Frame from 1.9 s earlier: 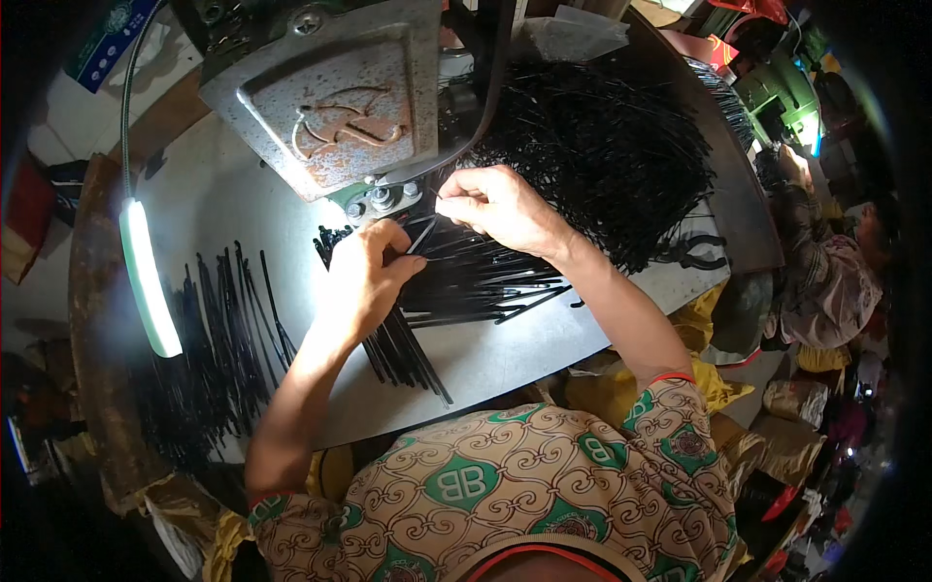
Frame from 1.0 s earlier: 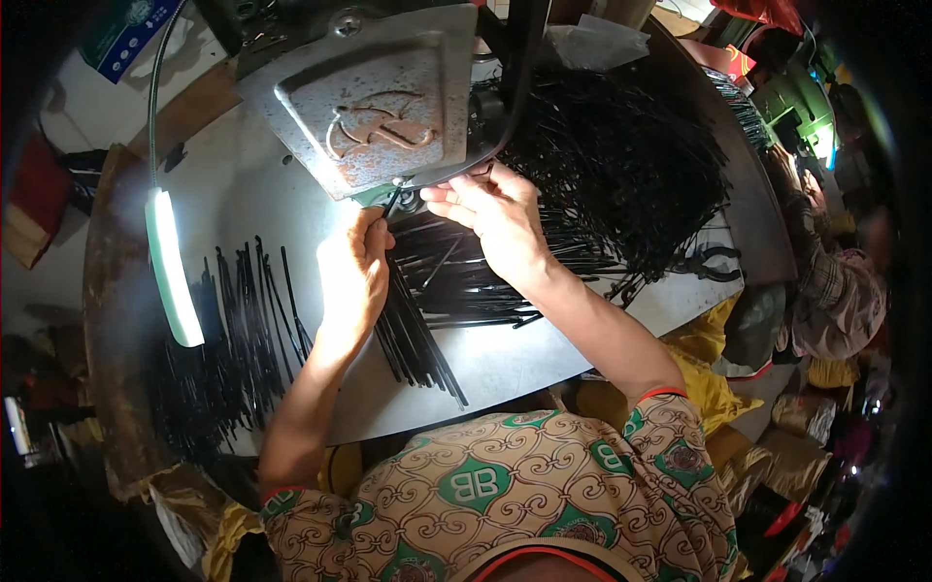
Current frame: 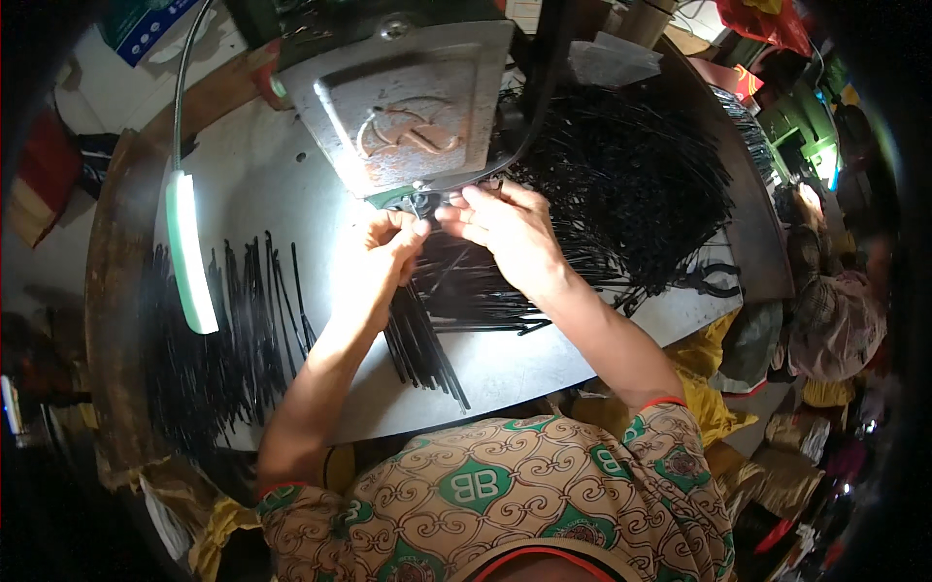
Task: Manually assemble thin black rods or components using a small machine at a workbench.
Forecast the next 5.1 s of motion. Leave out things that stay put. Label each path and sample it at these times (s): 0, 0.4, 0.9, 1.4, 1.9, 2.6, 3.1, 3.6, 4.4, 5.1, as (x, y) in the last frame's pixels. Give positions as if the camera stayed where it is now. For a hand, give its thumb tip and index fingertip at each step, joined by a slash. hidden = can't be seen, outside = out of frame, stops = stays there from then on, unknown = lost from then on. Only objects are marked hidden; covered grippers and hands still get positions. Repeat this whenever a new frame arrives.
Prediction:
short black rib strut: (412, 212) (493, 251) (486, 260) (465, 243) (462, 245) (462, 244) (456, 249) (453, 199) (445, 190) (435, 244)
long black channel rib: hidden hidden (355, 303) (375, 245) (385, 236) (388, 233) (378, 241) (423, 214) (403, 197) (412, 204)
left hand: (423, 228)/(421, 235) (465, 269)/(468, 274) (348, 264)/(340, 273) (384, 249)/(382, 225) (385, 254)/(386, 222) (386, 251)/(388, 221) (372, 254)/(375, 253) (420, 277)/(395, 237) (388, 195)/(402, 204) (373, 200)/(387, 207)
right hand: (475, 192)/(464, 198) (488, 237)/(486, 234) (478, 229)/(478, 244) (446, 205)/(454, 228) (438, 206)/(449, 231) (439, 208)/(447, 231) (437, 207)/(445, 230) (476, 181)/(459, 191) (484, 170)/(463, 177) (483, 190)/(469, 201)

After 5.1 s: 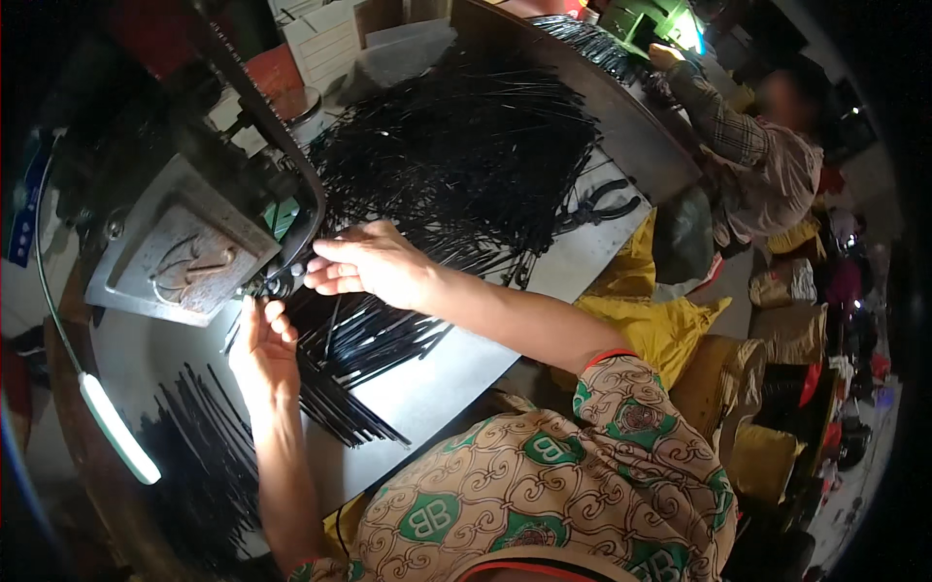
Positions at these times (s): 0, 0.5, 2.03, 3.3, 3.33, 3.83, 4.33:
short black rib strut: (308, 313) (319, 350) (264, 320) (269, 318) (269, 318) (259, 321) (260, 320)
long black channel rib: (272, 290) (308, 326) (299, 372) (306, 361) stops
thin black tipped rod: hidden hidden (375, 306) (347, 349) (345, 350) (339, 357) (338, 357)
left hand: (243, 300)/(259, 299) (261, 320)/(266, 308) (281, 325)/(282, 318) (284, 315)/(287, 322) (284, 314)/(287, 321) (284, 304)/(271, 310) (284, 304)/(272, 310)
right hand: (323, 246)/(319, 259) (470, 191)/(464, 186) (287, 278)/(301, 290) (285, 289)/(295, 304) stops

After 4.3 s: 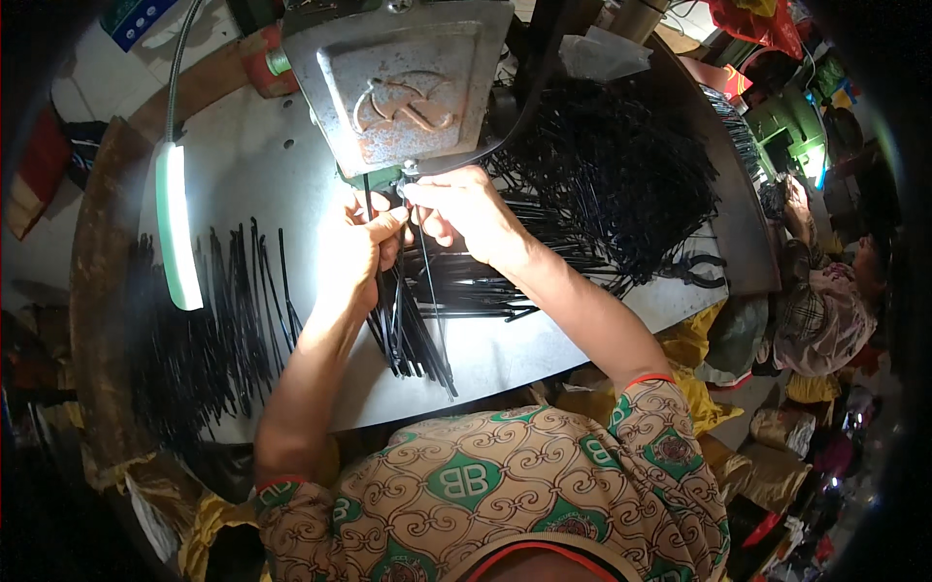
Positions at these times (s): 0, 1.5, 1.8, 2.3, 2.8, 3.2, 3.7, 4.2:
short black rib strut: hidden hidden hidden (383, 202) (388, 198) (398, 197) (454, 229) (479, 186)
long black channel rib: hidden hidden hidden hidden hidden hidden (355, 296) (397, 224)
left hand: (401, 210)/(386, 209) (434, 249)/(428, 241) (389, 234)/(390, 224) (369, 218)/(374, 205) (375, 215)/(380, 201) (390, 227)/(386, 208) (339, 254)/(322, 258) (387, 241)/(381, 227)
right hand: (412, 190)/(418, 211) (496, 181)/(483, 171) (480, 194)/(474, 184) (437, 198)/(438, 213) (435, 197)/(436, 211) (433, 198)/(431, 210) (447, 203)/(445, 215) (486, 177)/(478, 181)

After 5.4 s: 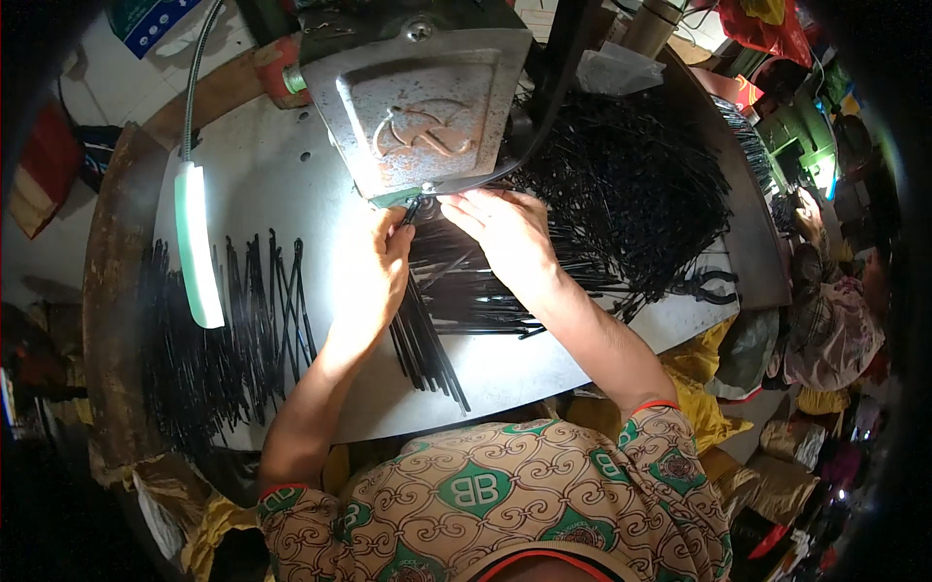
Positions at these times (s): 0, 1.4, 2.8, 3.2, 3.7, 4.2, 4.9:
short black rib strut: (454, 196) (451, 195) (473, 250) (461, 224) (447, 195) (447, 191) hidden
long black channel rib: (405, 220) (368, 271) (462, 301) (440, 209) (400, 201) stops
left hand: (404, 228)/(401, 215) (399, 232)/(400, 219) (468, 290)/(468, 308) (458, 278)/(441, 238) (383, 199)/(401, 208) stops
right hand: (485, 192)/(462, 193) (476, 194)/(464, 194) (480, 229)/(469, 239) (505, 186)/(491, 190) (487, 174)/(464, 176) (488, 180)/(468, 183) (490, 185)/(474, 192)

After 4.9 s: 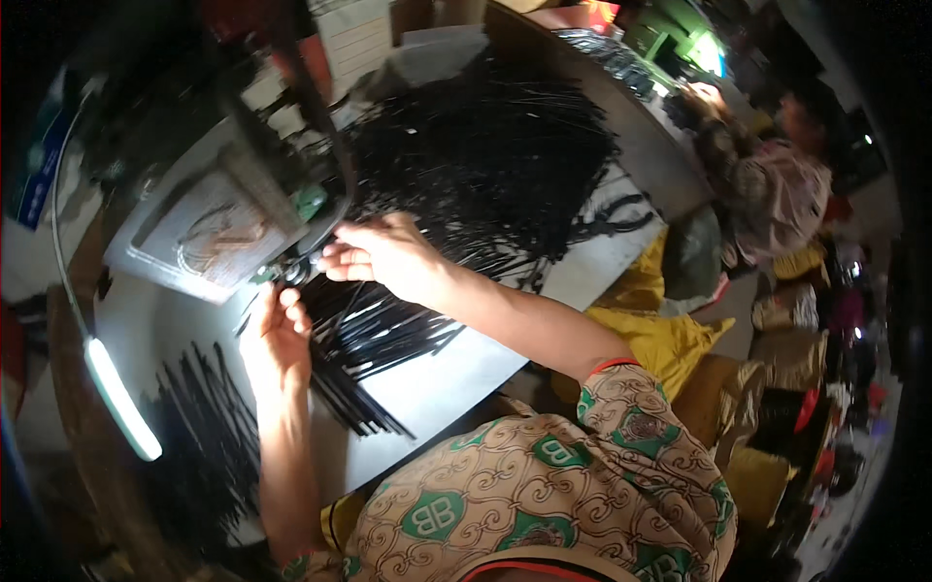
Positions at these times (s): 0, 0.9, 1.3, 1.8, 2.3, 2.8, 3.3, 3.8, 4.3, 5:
long black channel rib: (280, 271) (323, 353) (316, 363) (317, 358) (311, 367) (320, 355) (323, 353) (330, 349) (326, 351) (323, 355)
thin black tipped rod: hidden (372, 219) (401, 292) (398, 294) (392, 314) (379, 328) (371, 333) (365, 337) (360, 344) (353, 346)
left hand: (264, 286)/(278, 282) (299, 300)/(301, 299) (300, 310)/(300, 305) (303, 305)/(302, 300) (305, 311)/(302, 318) (306, 300)/(303, 303) (302, 295)/(300, 300) (304, 287)/(297, 293) (301, 289)/(288, 298) (303, 288)/(287, 296)
right hand: (346, 226)/(338, 237) (390, 239)/(377, 236) (317, 266)/(329, 276) (313, 268)/(323, 278) (325, 278)/(326, 289) (309, 276)/(312, 289) (306, 274)/(314, 288) (305, 271)/(313, 289) (305, 276)/(311, 293) (313, 274)/(319, 290)

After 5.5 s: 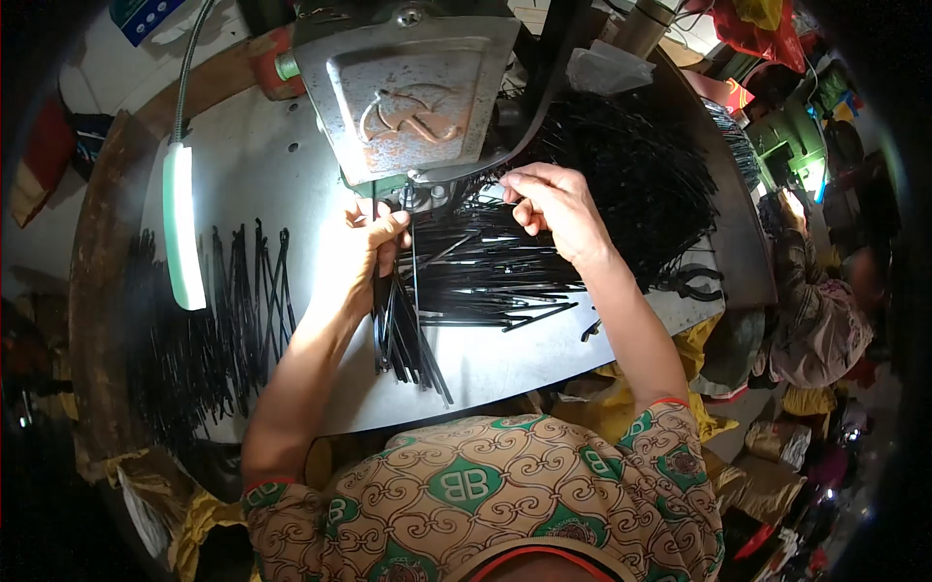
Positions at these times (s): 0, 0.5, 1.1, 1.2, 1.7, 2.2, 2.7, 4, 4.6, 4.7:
left hand: (404, 215)/(388, 219) (302, 267)/(294, 256) (450, 267)/(448, 261) (445, 271)/(444, 263) (375, 229)/(378, 216) (373, 222)/(377, 212) (385, 230)/(388, 216) (389, 212)/(384, 200) stops
right hand: (514, 178)/(505, 186) (513, 191)/(512, 188) (486, 188)/(475, 183) (490, 189)/(484, 185) (446, 214)/(444, 215) (446, 196)/(440, 202) (434, 212)/(430, 220) (441, 204)/(438, 212) stops

